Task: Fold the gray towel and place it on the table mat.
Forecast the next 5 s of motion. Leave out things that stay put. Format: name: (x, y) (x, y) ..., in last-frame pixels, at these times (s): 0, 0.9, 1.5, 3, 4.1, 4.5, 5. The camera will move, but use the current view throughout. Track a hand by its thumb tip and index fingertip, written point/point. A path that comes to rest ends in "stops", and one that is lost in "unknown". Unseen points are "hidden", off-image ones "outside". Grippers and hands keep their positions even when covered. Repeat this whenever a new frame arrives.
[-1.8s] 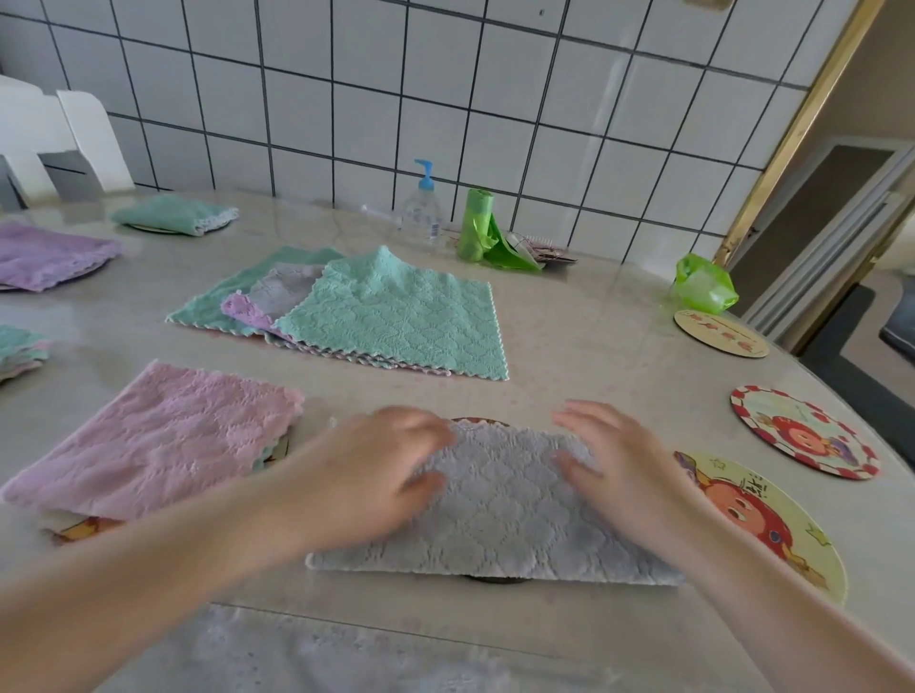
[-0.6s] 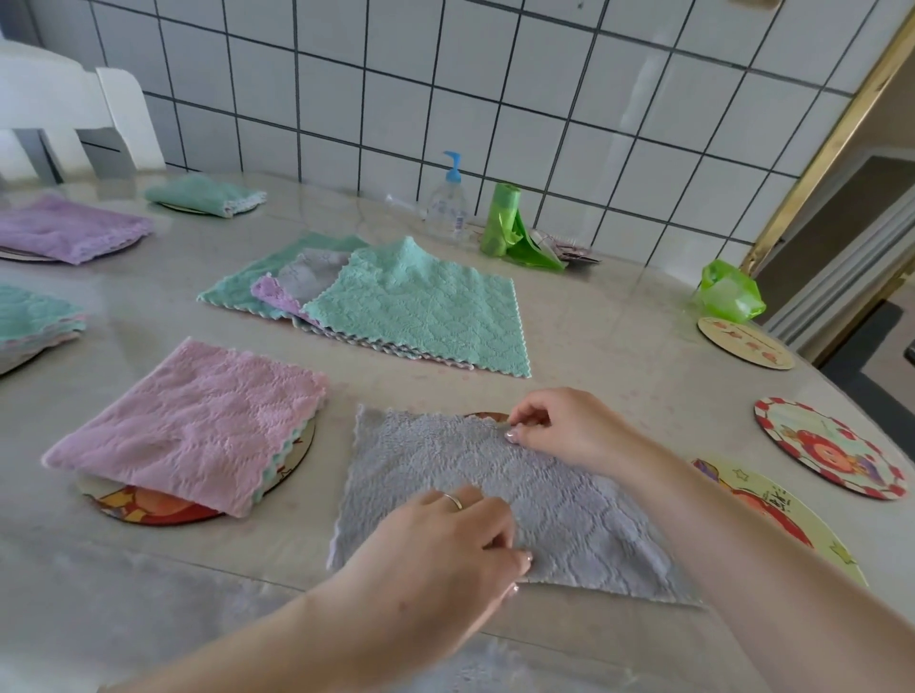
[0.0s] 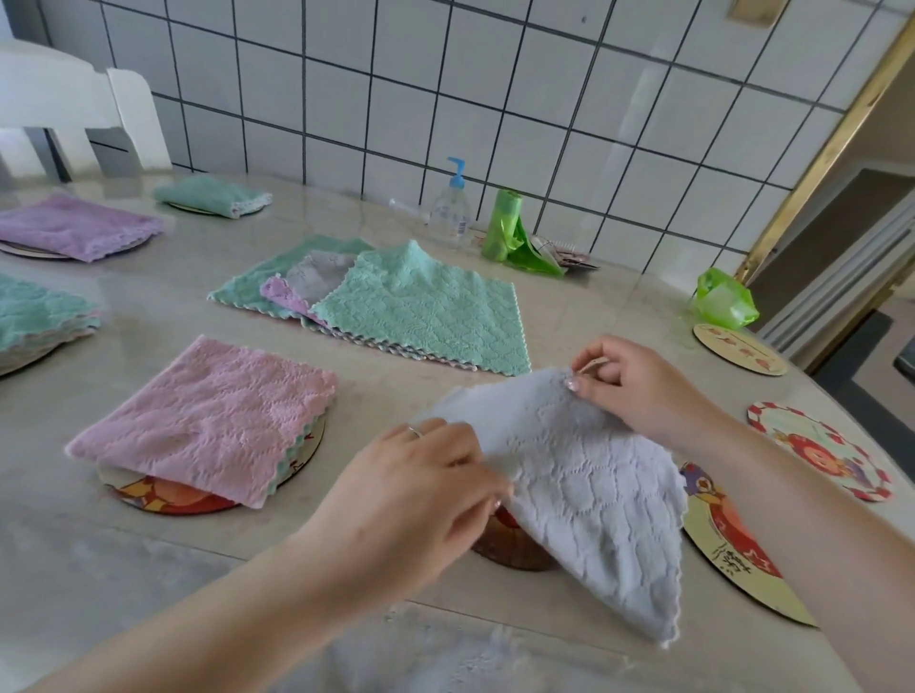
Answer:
gray towel: (558, 464) (510, 498) (509, 528) (535, 468) (527, 482) (516, 487) (518, 484)
left hand: (492, 497)/(504, 504) (487, 446)/(497, 400) (424, 501)/(481, 501) (482, 412)/(464, 341) (492, 442)/(495, 427) (506, 475)/(501, 409) (487, 487)/(481, 416)
right hand: (565, 379)/(569, 373) (568, 460)/(569, 405) (600, 535)/(563, 523) (607, 449)/(604, 427) (588, 434)/(580, 409) (531, 471)/(533, 423) (572, 514)/(576, 437)

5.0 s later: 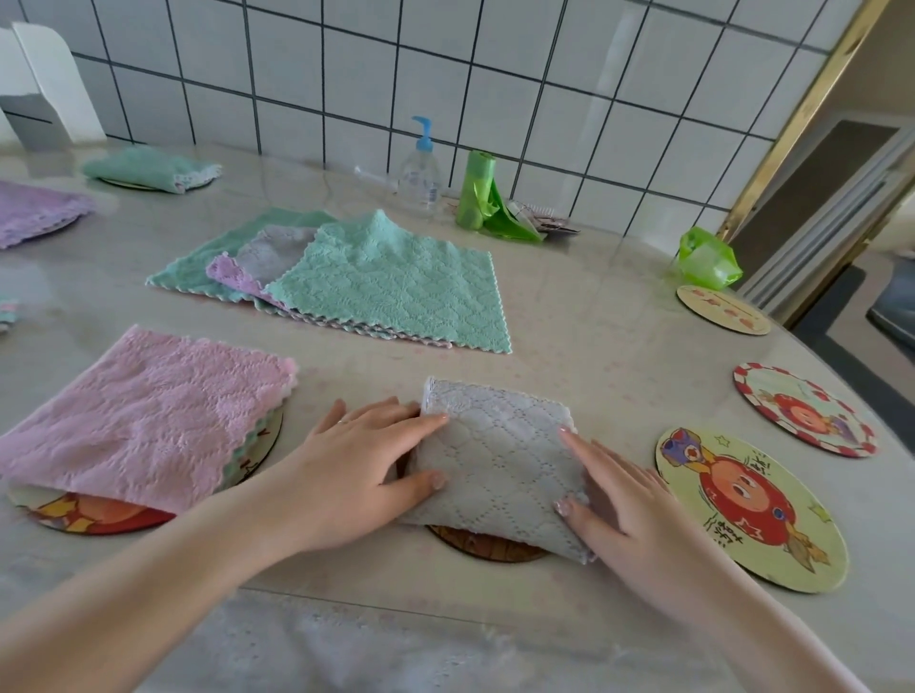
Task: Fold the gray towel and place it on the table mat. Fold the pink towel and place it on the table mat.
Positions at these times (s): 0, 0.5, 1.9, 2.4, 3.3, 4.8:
gray towel: (500, 464) (498, 459) (487, 407) stops
pink towel with green reverse side: (397, 281) (397, 281) (394, 256) (411, 147) (587, 97) (580, 353)
left hand: (461, 476)/(454, 397) (459, 473)/(462, 384) (299, 284)/(316, 262) (282, 89)/(284, 104) outside (488, 287)/(475, 247)
right hand: (555, 496)/(558, 414) (558, 493)/(550, 412) (490, 335)/(484, 302) (533, 159)/(520, 174) (820, 26)/(804, 19) (676, 347)/(672, 363)

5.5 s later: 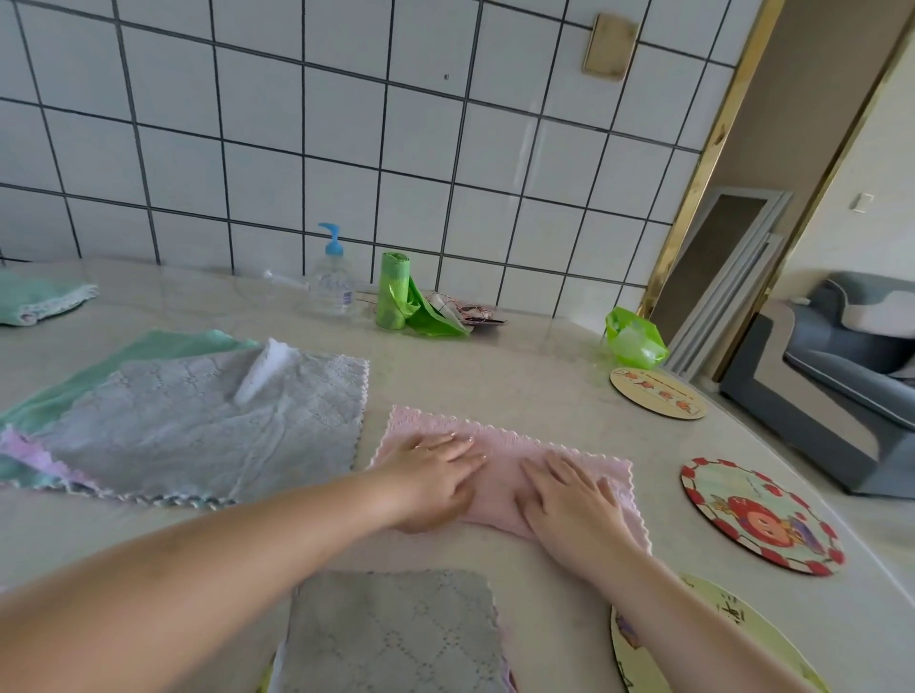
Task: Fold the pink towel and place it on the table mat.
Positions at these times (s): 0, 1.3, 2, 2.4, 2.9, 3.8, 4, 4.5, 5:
pink towel with green reverse side: (503, 479) (510, 454) (269, 468) (257, 473) (249, 482) (303, 408) stops
left hand: (475, 480)/(488, 443) (421, 435)/(429, 439) (226, 433)/(252, 410) (151, 484)/(197, 462) (137, 500)/(198, 468) (256, 388)/(224, 339) (247, 394)/(259, 349) (266, 392)/(279, 390) (290, 402)/(278, 364)
right hand: (521, 485)/(522, 455) (515, 385)/(521, 390) (327, 436)/(299, 417) (328, 470)/(303, 452) (337, 510)/(280, 484) (341, 403)/(351, 411) (351, 400)/(363, 385) (365, 399)/(359, 423) (305, 410)/(324, 383)

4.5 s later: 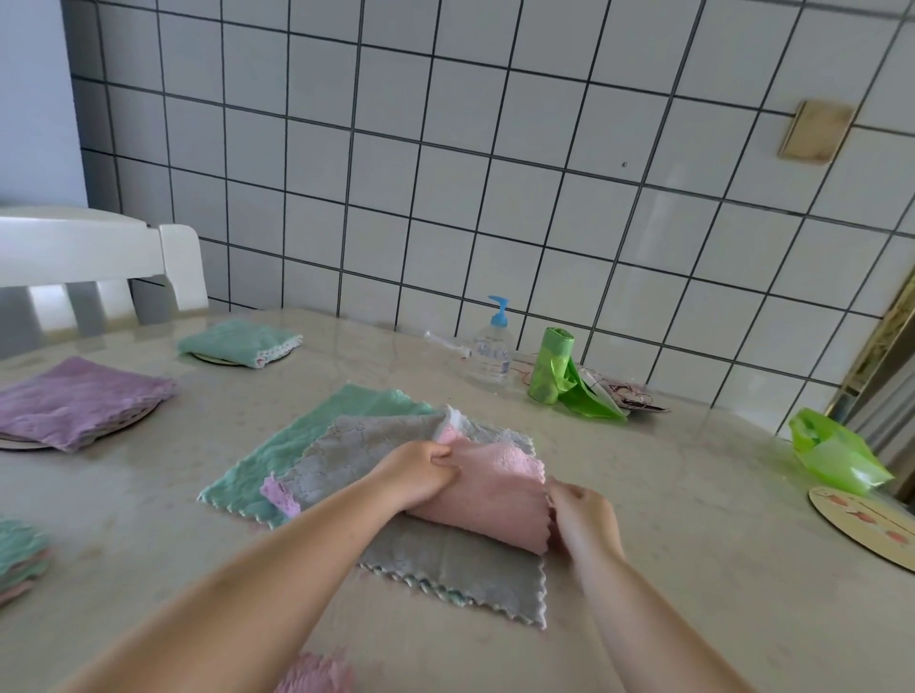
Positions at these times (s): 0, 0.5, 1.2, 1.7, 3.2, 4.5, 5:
pink towel with green reverse side: (489, 490) (483, 491) (478, 493) (479, 493) outside outside outside
left hand: (456, 467)/(463, 464) (474, 478)/(458, 434) (448, 468)/(447, 444) (449, 472)/(450, 436) outside outside (405, 544)/(413, 520)
right hand: (548, 489)/(543, 515) (491, 491)/(502, 462) (511, 503)/(523, 474) (512, 504)/(523, 472) outside outside (536, 602)/(520, 572)

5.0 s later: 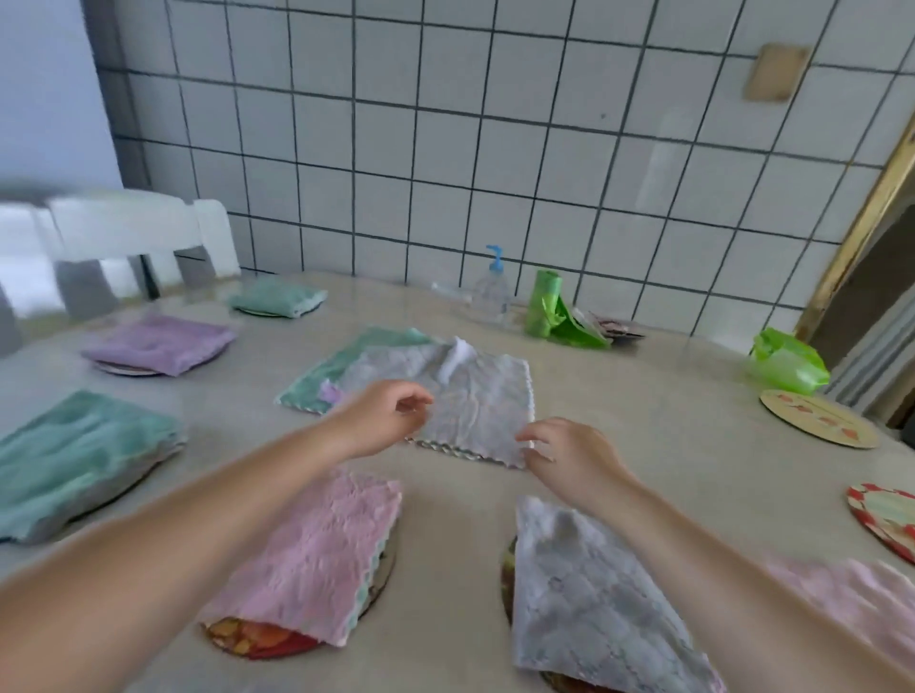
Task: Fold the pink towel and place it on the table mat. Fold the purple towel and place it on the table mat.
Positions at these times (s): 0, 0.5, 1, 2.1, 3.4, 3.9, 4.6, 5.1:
purple towel with gray reverse side: (450, 397) (437, 390) (457, 338) (562, 435) (553, 438) (548, 437) (538, 424) (532, 421)
left hand: (428, 413)/(433, 402) (348, 404)/(361, 399) (380, 299)/(389, 306) (468, 393)/(450, 397) (471, 386)/(463, 383) (537, 425)/(530, 396) (552, 460)/(544, 462) (527, 469)/(532, 466)
right hand: (522, 444)/(512, 432) (502, 437)/(492, 443) (550, 319)/(547, 321) (662, 424)/(704, 434) (638, 411)/(641, 406) (558, 419)/(564, 400) (556, 404)/(544, 405) (545, 398)/(544, 401)

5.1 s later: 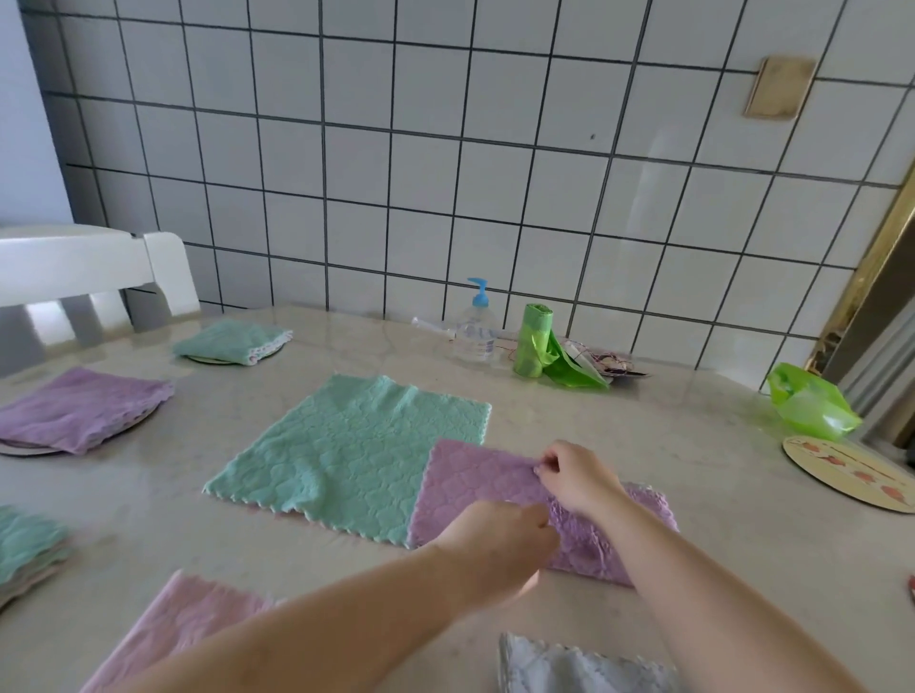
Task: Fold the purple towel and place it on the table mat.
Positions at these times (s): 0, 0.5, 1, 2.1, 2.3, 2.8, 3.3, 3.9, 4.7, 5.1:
purple towel with gray reverse side: (522, 500) (597, 505) (561, 531) (562, 532) (564, 537) (564, 542) (562, 539) (578, 552) (563, 532) (552, 531)
left hand: (516, 573)/(522, 568) (504, 439)/(509, 439) (519, 477)/(530, 472) (502, 577)/(503, 564) (480, 587)/(508, 582) (476, 603)/(499, 606) (475, 586)/(523, 584) (505, 514)/(534, 489) (516, 495)/(522, 491) (507, 512)/(510, 489)
right hand: (538, 465)/(537, 467) (606, 409)/(609, 393) (614, 497)/(587, 472) (649, 599)/(628, 604) (664, 614)/(639, 608) (652, 631)/(634, 624) (648, 625)/(631, 629) (675, 568)/(673, 581) (600, 496)/(620, 446) (588, 498)/(565, 481)

